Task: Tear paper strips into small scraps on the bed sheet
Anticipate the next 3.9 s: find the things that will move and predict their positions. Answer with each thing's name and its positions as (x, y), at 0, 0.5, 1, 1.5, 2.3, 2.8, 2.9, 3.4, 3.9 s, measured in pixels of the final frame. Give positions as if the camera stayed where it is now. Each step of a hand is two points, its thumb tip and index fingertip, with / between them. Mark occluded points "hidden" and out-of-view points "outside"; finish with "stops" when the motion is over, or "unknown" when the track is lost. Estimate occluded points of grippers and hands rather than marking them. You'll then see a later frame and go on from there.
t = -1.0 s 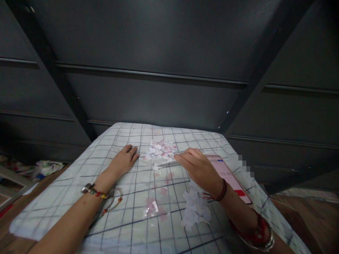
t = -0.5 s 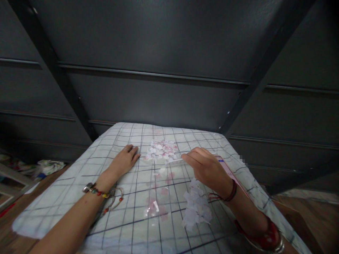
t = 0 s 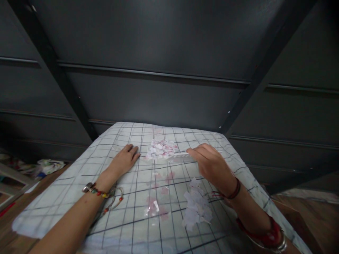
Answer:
translucent plastic ruler: (181, 155) (170, 168) (170, 169) (171, 166) (173, 164) (174, 160) (175, 160) (178, 159) (182, 154)
right hand: (200, 156)/(185, 156) (190, 162)/(179, 169) (190, 162)/(180, 168) (190, 161)/(180, 166) (197, 162)/(183, 165) (194, 158)/(182, 161) (195, 158)/(182, 161) (198, 156)/(185, 158) (201, 154)/(187, 153)

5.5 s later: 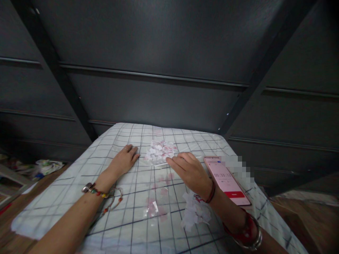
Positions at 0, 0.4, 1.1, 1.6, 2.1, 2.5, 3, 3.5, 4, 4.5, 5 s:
translucent plastic ruler: (164, 164) (166, 161) (163, 166) (163, 166) (161, 165) (161, 166) (159, 159) (164, 160) (173, 161) (183, 161) (189, 162)
left hand: (138, 154)/(139, 150) (138, 154)/(138, 150) (138, 154)/(138, 150) (137, 152)/(137, 146) (135, 155)/(134, 149) stops
right hand: (172, 164)/(165, 162) (173, 163)/(167, 160) (169, 170)/(165, 169) (170, 169)/(164, 167) (169, 168)/(163, 166) (171, 170)/(164, 168) (170, 159)/(163, 159) (177, 156)/(172, 156) (185, 153)/(181, 155) (199, 151)/(192, 155) (204, 155)/(198, 158)

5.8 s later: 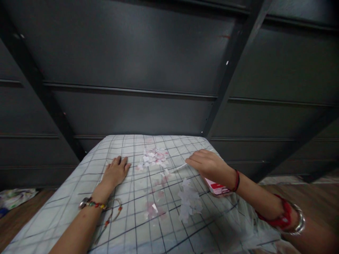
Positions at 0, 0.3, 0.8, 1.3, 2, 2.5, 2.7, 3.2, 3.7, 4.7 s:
translucent plastic ruler: (179, 169) (179, 170) (180, 168) (186, 171) (177, 156) (181, 159) (179, 167) (173, 175) (174, 159) (173, 157)
right hand: (194, 160)/(191, 167) (193, 162)/(190, 169) (191, 159)/(188, 164) (197, 158)/(192, 162) (190, 150)/(184, 153) (193, 153)/(188, 156) (192, 158)/(187, 162) (190, 167)/(185, 174) (184, 153)/(181, 156) (182, 151)/(180, 155)

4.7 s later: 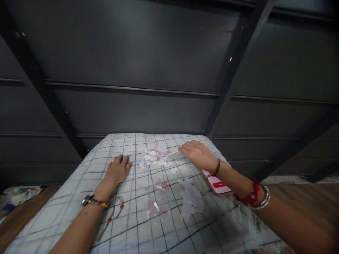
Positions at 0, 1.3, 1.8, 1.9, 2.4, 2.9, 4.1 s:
translucent plastic ruler: (174, 156) (176, 156) (172, 157) (172, 156) (172, 157) (172, 157) (189, 169)
right hand: (184, 150)/(181, 154) (187, 151)/(183, 154) (184, 152)/(178, 155) (182, 152)/(178, 155) (181, 153)/(178, 156) (186, 149)/(179, 152) (201, 157)/(196, 165)

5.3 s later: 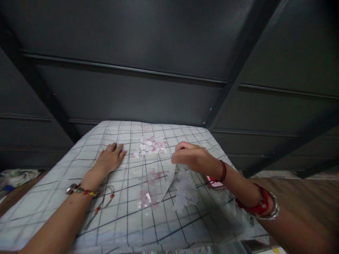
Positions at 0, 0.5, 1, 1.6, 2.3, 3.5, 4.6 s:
translucent plastic ruler: (168, 179) (174, 176) (179, 156) (181, 144) (184, 152) (179, 146) (176, 146)
right hand: (178, 157)/(173, 166) (182, 159)/(184, 166) (196, 146)/(187, 150) (189, 141)/(184, 141) (197, 145)/(192, 150) (191, 142)/(186, 144) (187, 142)/(183, 146)

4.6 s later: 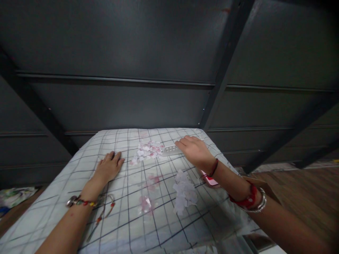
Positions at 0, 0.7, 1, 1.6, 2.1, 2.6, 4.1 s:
translucent plastic ruler: (171, 150) (175, 155) (170, 155) (180, 166) (171, 146) (168, 151) (167, 147)
right hand: (182, 145)/(178, 149) (183, 148)/(180, 150) (181, 146)/(176, 150) (188, 151)/(185, 157) (181, 141)/(177, 145) (179, 145)/(174, 149) (176, 142)/(172, 145)

